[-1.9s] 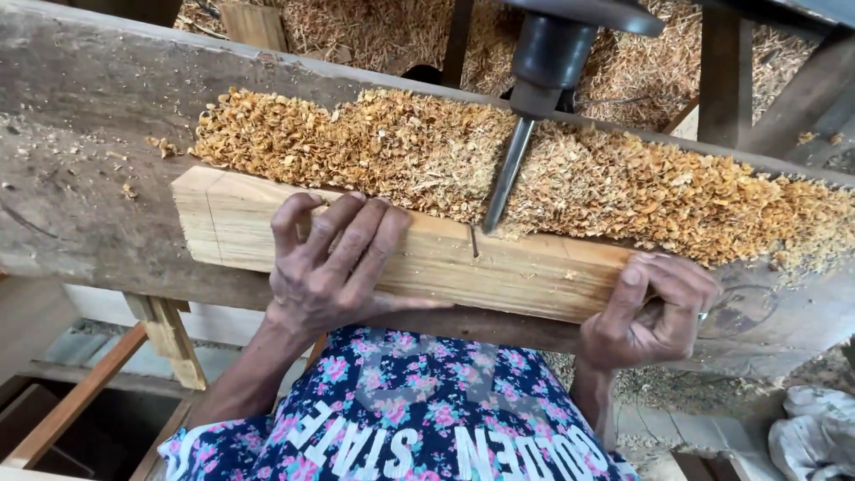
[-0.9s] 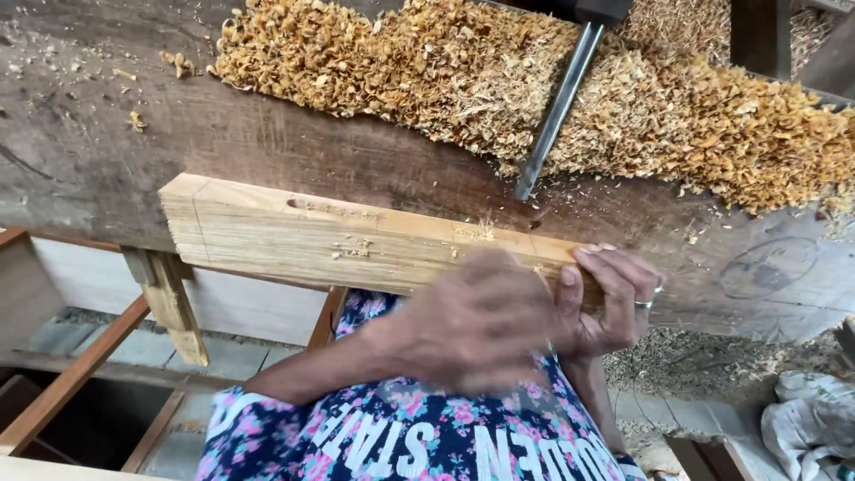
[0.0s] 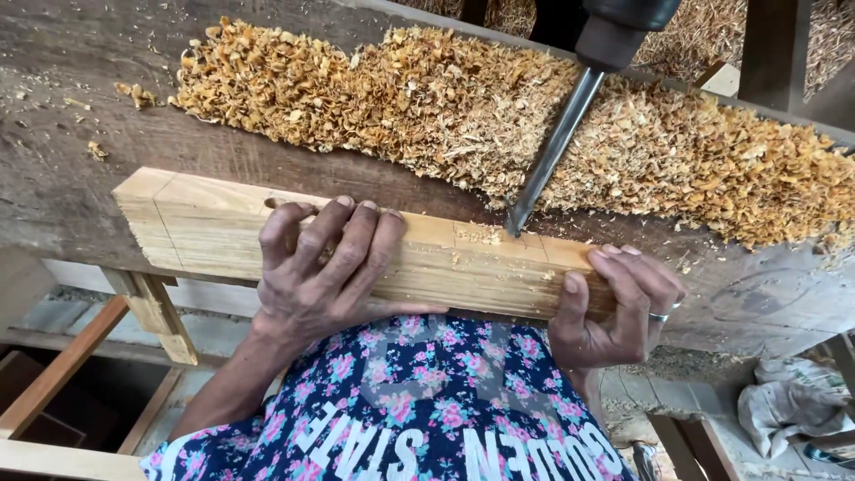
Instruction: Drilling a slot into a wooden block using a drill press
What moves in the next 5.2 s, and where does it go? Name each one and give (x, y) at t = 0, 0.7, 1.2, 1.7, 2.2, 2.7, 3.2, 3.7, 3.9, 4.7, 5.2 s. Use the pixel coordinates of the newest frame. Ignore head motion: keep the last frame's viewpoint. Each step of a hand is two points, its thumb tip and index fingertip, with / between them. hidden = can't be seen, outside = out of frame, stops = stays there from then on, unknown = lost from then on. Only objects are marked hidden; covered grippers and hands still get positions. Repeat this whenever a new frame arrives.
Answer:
long pale wooden block: (379, 254) (379, 246) (376, 242) (371, 233) (368, 227) (368, 216) (380, 220) (385, 250) (385, 247) (385, 241) (386, 235)
left hand: (445, 309)/(392, 217) (451, 307)/(395, 210) (446, 305)/(393, 207) (441, 299)/(396, 196) (385, 204)/(394, 187) (443, 274)/(397, 172) (458, 291)/(400, 175) (453, 311)/(403, 218) (455, 311)/(405, 214) (453, 307)/(403, 205) (458, 301)/(404, 197)
right hand: (579, 277)/(594, 260) (584, 271)/(601, 255) (587, 267)/(600, 251) (592, 259)/(605, 244) (597, 251)/(612, 237) (603, 241)/(621, 226) (610, 247)/(626, 232) (586, 282)/(599, 268) (590, 279)/(602, 267) (596, 270)/(609, 254) (601, 262)/(616, 248)

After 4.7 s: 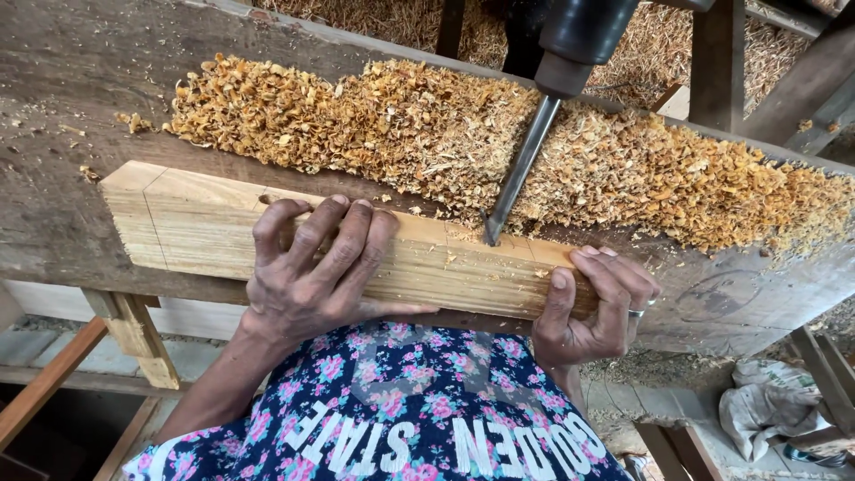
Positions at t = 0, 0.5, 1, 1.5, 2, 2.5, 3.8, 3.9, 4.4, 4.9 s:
long pale wooden block: (369, 253) (369, 247) (374, 239) (369, 258) (378, 255) (380, 244) (353, 335) stops
pile of wood shavings: (481, 147) (481, 147) (481, 147) (481, 147) (481, 147) (481, 147) (481, 147) (481, 147) (481, 147) (511, 132)
left hand: (434, 312)/(385, 218) (439, 306)/(386, 210) (438, 296)/(387, 196) (415, 292)/(387, 220) (441, 314)/(390, 217) (442, 301)/(394, 200) (480, 465)/(491, 385) outside (418, 314)/(367, 276) (352, 177)/(314, 175)
right hand: (565, 274)/(576, 259) (568, 266)/(582, 253) (576, 259)/(589, 244) (564, 281)/(578, 269) (575, 269)/(587, 258) (585, 261)/(597, 250) (507, 363)/(530, 338) (514, 361)/(533, 338) (531, 354)/(541, 332) (531, 353)/(541, 331)

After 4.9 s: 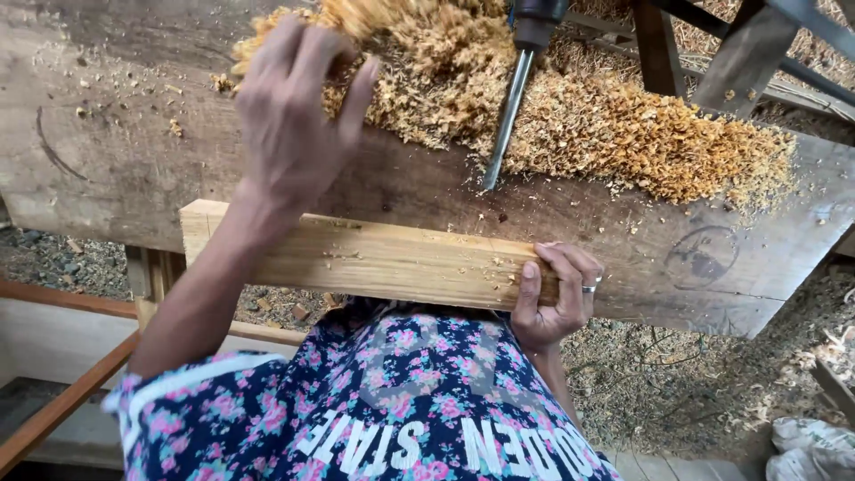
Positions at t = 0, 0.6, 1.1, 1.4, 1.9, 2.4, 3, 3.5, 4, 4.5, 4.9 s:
long pale wooden block: (381, 261) (377, 218) (371, 199) (377, 199) (374, 186) (370, 182) (370, 168) (370, 156) (371, 154) (378, 161) (380, 182)
pile of wood shavings: (501, 94) (470, 109) stops
left hand: (385, 84)/(357, 83) (427, 264)/(384, 186) (433, 253)/(381, 164) (440, 251)/(386, 162) (433, 235)/(385, 153) (433, 227)/(383, 148) (429, 203)/(387, 132) (433, 192)/(386, 116) (433, 189)/(388, 114) (436, 205)/(388, 116) (436, 233)/(389, 150)
right hand: (533, 266)/(541, 249) (540, 224)/(550, 222) (548, 202)/(556, 209) (555, 204)/(561, 211) (555, 188)/(563, 194) (559, 185)/(563, 194) (562, 173)/(565, 180) (565, 161)/(567, 168) (568, 160)/(571, 168) (571, 163)/(574, 173) (560, 194)/(564, 203)

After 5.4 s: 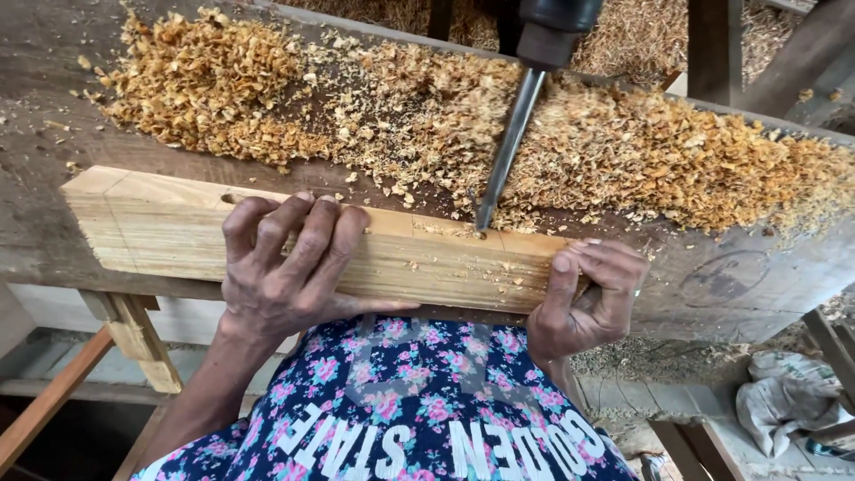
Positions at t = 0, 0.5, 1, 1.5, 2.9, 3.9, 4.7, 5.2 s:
long pale wooden block: (341, 250) (331, 216) (344, 230) (347, 260) (341, 240) (344, 236) (345, 221) (347, 224)
left hand: (418, 305)/(352, 215) (373, 200)/(345, 172) (369, 219)/(341, 179) (409, 324)/(349, 221) (415, 301)/(352, 203) (415, 299)/(352, 195) (406, 281)/(350, 179) (413, 286)/(355, 179)
right hand: (566, 257)/(571, 267) (580, 221)/(584, 231) (589, 225)/(586, 234) (567, 266)/(568, 274) (576, 245)/(579, 251) (580, 239)/(584, 247) (584, 227)/(589, 233) (586, 231)/(588, 243)

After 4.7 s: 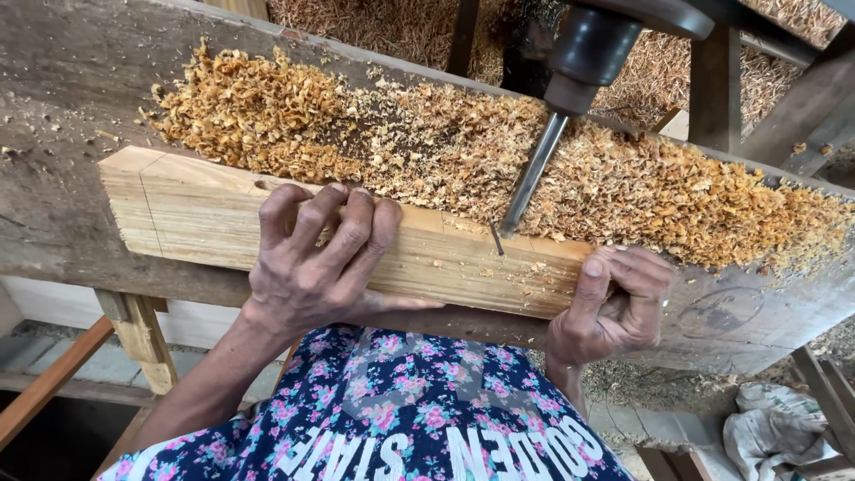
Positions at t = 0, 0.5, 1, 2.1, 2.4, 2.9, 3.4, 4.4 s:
long pale wooden block: (374, 240) (376, 243) (378, 261) (380, 246) (371, 262) (369, 250) (383, 256) (390, 255)
left hand: (432, 302)/(384, 202) (438, 307)/(389, 203) (436, 319)/(393, 226) (440, 293)/(392, 204) (439, 329)/(388, 225) (404, 236)/(387, 199) (447, 322)/(397, 209) (449, 312)/(402, 215)
right hand: (598, 258)/(603, 264) (600, 262)/(601, 273) (590, 279)/(595, 284) (610, 262)/(607, 277) (590, 279)/(590, 291) (600, 259)/(601, 271) (607, 268)/(604, 278) (610, 266)/(612, 273)

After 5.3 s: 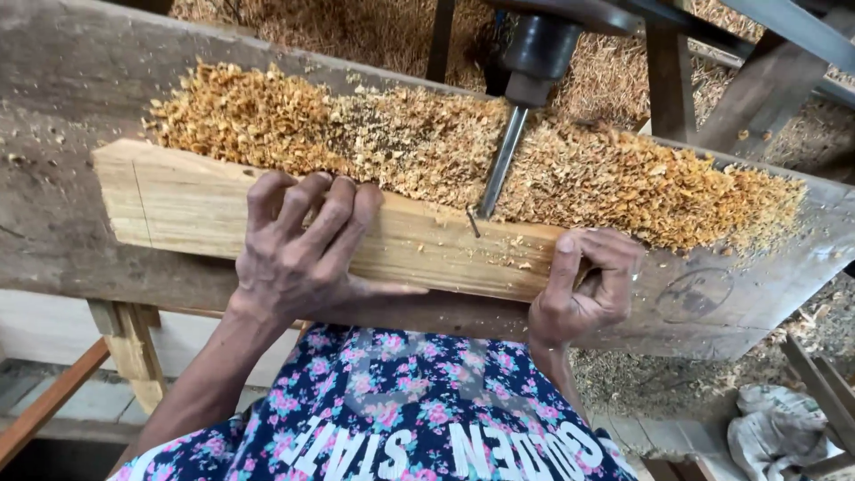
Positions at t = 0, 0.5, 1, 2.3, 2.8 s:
long pale wooden block: (358, 231) (365, 245) (343, 329) (339, 259) (341, 258)
left hand: (416, 287)/(369, 187) (417, 295)/(369, 221) outside/(501, 442) (409, 316)/(346, 225) (412, 314)/(345, 221)
right hand: (569, 239)/(572, 248) (562, 252)/(563, 261) (500, 313)/(510, 317) (540, 264)/(545, 267) (540, 259)/(545, 263)

